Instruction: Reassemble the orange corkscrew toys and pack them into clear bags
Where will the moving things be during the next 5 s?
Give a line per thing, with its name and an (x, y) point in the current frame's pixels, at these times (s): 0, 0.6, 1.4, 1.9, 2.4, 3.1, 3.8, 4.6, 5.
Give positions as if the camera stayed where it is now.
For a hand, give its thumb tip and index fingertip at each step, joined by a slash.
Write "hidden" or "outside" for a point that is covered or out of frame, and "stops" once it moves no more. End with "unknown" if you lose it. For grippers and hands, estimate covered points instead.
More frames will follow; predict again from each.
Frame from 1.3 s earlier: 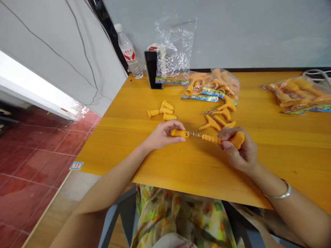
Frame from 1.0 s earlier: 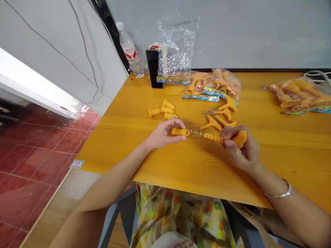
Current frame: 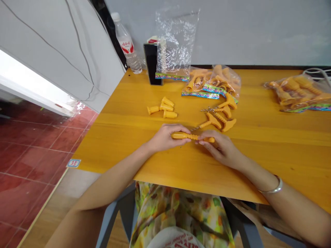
orange T-handle corkscrew: (203, 138) (203, 136) (202, 134) (201, 139) (202, 136) (199, 152) (199, 155) stops
orange plastic corkscrew sleeve: (179, 136) (179, 135) (179, 135) (180, 137) (181, 137) (183, 148) (180, 149) stops
orange T-handle corkscrew: (211, 121) (211, 121) (211, 121) (211, 121) (211, 121) (211, 121) (210, 126) (206, 131) (203, 137)
orange plastic corkscrew sleeve: (170, 114) (170, 114) (170, 114) (170, 114) (170, 114) (170, 114) (171, 116) (184, 131) (180, 134)
left hand: (191, 141)/(191, 136) (190, 138)/(189, 134) (189, 138)/(189, 133) (190, 140)/(189, 137) (190, 141)/(190, 136) (191, 154)/(188, 148) (171, 119)/(171, 112) (190, 136)/(191, 127) (190, 137)/(189, 133)
right hand: (202, 144)/(199, 139) (212, 133)/(202, 122) (202, 137)/(203, 146) (201, 137)/(202, 151) (202, 141)/(204, 144) (223, 117)/(219, 125) (208, 128)/(203, 125) (204, 132)/(197, 129) (196, 144)/(192, 132)

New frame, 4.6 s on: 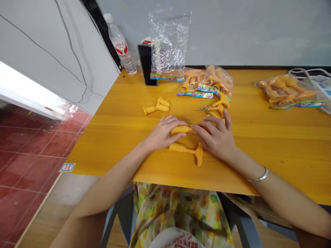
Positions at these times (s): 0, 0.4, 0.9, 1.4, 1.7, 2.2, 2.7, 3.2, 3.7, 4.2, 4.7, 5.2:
orange T-handle corkscrew: (195, 153) (195, 153) (195, 153) (195, 153) (195, 153) (195, 153) (195, 153) (195, 153) (197, 161) (194, 159) stops
orange plastic corkscrew sleeve: (177, 147) (177, 147) (177, 147) (177, 147) (177, 147) (177, 147) (177, 147) (177, 147) (175, 153) stops
orange T-handle corkscrew: (201, 129) (198, 135) (198, 133) (198, 132) (197, 130) (195, 128) (197, 131) (192, 126) (188, 133) (190, 142) stops
orange plastic corkscrew sleeve: (180, 130) (176, 132) (175, 132) (176, 134) (173, 131) (173, 130) (175, 133) (173, 129) (175, 132) (174, 139) stops
orange T-handle corkscrew: (220, 120) (220, 120) (220, 120) (220, 120) (220, 120) (220, 120) (220, 120) (220, 120) (220, 120) (218, 119) (213, 121) (203, 127)
orange plastic corkscrew sleeve: (162, 108) (162, 108) (162, 108) (162, 108) (162, 108) (162, 108) (162, 108) (162, 108) (162, 108) (164, 109) (171, 113) (183, 125)
left hand: (186, 135)/(187, 126) (186, 135)/(185, 131) (185, 135)/(185, 131) (186, 136)/(186, 132) (185, 134)/(184, 129) (184, 133)/(183, 129) (186, 135)/(185, 131) (183, 131)/(182, 127) (181, 135)/(180, 132) (169, 116)/(168, 109) (171, 117)/(173, 110) (184, 128)/(187, 122)
right hand: (200, 130)/(192, 128) (192, 142)/(188, 130) (205, 130)/(199, 115) (199, 130)/(200, 145) (203, 129)/(198, 121) (206, 127)/(199, 122) (196, 134)/(203, 142) (197, 135)/(202, 143) (188, 156)/(186, 150) (216, 120)/(217, 113) (213, 123)/(209, 118) (202, 129)/(195, 124)

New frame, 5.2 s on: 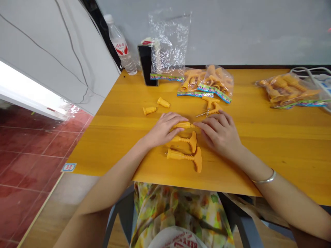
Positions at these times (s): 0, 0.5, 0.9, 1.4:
orange T-handle corkscrew: (203, 127) (200, 138) (202, 130) (199, 130)
orange plastic corkscrew sleeve: (183, 125) (179, 133) (178, 132) (176, 130)
left hand: (184, 128)/(187, 122) (188, 136)/(188, 131) (187, 135)/(189, 129) (186, 134)/(186, 127)
right hand: (202, 129)/(195, 124) (202, 127)/(193, 128) (202, 127)/(188, 127) (199, 130)/(197, 136)

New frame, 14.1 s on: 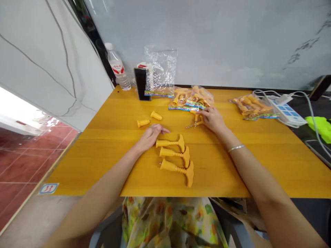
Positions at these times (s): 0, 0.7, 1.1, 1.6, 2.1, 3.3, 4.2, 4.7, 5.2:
orange T-handle corkscrew: (202, 121) (200, 114) (198, 114) (188, 121) (186, 125) stops
orange plastic corkscrew sleeve: (156, 116) (158, 118) (168, 119) (174, 124) (170, 125) (168, 126) stops
left hand: (160, 125)/(169, 132) (155, 119)/(160, 114) (169, 123)/(170, 116) (176, 127)/(177, 122) (176, 127)/(176, 123) (176, 128)/(174, 124) (175, 129)/(173, 123) (177, 130)/(173, 125) (178, 130)/(173, 125)
right hand: (203, 115)/(197, 114) (199, 116)/(197, 112) (195, 117)/(192, 113) (185, 125)/(183, 120) (185, 128)/(181, 121) (185, 123)/(186, 134) (189, 124)/(183, 117) (184, 129)/(183, 126) (183, 128)/(186, 133)

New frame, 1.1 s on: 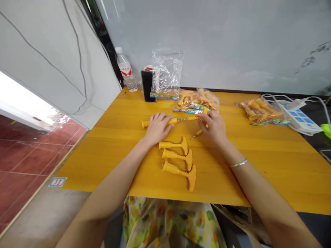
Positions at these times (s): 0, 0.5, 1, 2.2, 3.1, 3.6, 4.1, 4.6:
orange T-handle corkscrew: (202, 117) (192, 124) (190, 127) (190, 127) (188, 129) (188, 131) (190, 129) (182, 119)
orange plastic corkscrew sleeve: (172, 121) (178, 126) (173, 127) (172, 128) (172, 128) (172, 129) (173, 130) (167, 124)
left hand: (172, 125)/(174, 118) (179, 129)/(180, 124) (179, 129)/(179, 125) (180, 131)/(178, 126) (179, 131)/(177, 125) (180, 133)/(177, 127) (181, 133)/(177, 127) (176, 125)/(171, 121)
right hand: (199, 120)/(196, 115) (189, 127)/(187, 123) (188, 130)/(185, 124) (189, 125)/(190, 137) (193, 126)/(187, 119) (187, 132)/(186, 128) (186, 131)/(190, 135) (198, 118)/(192, 125)

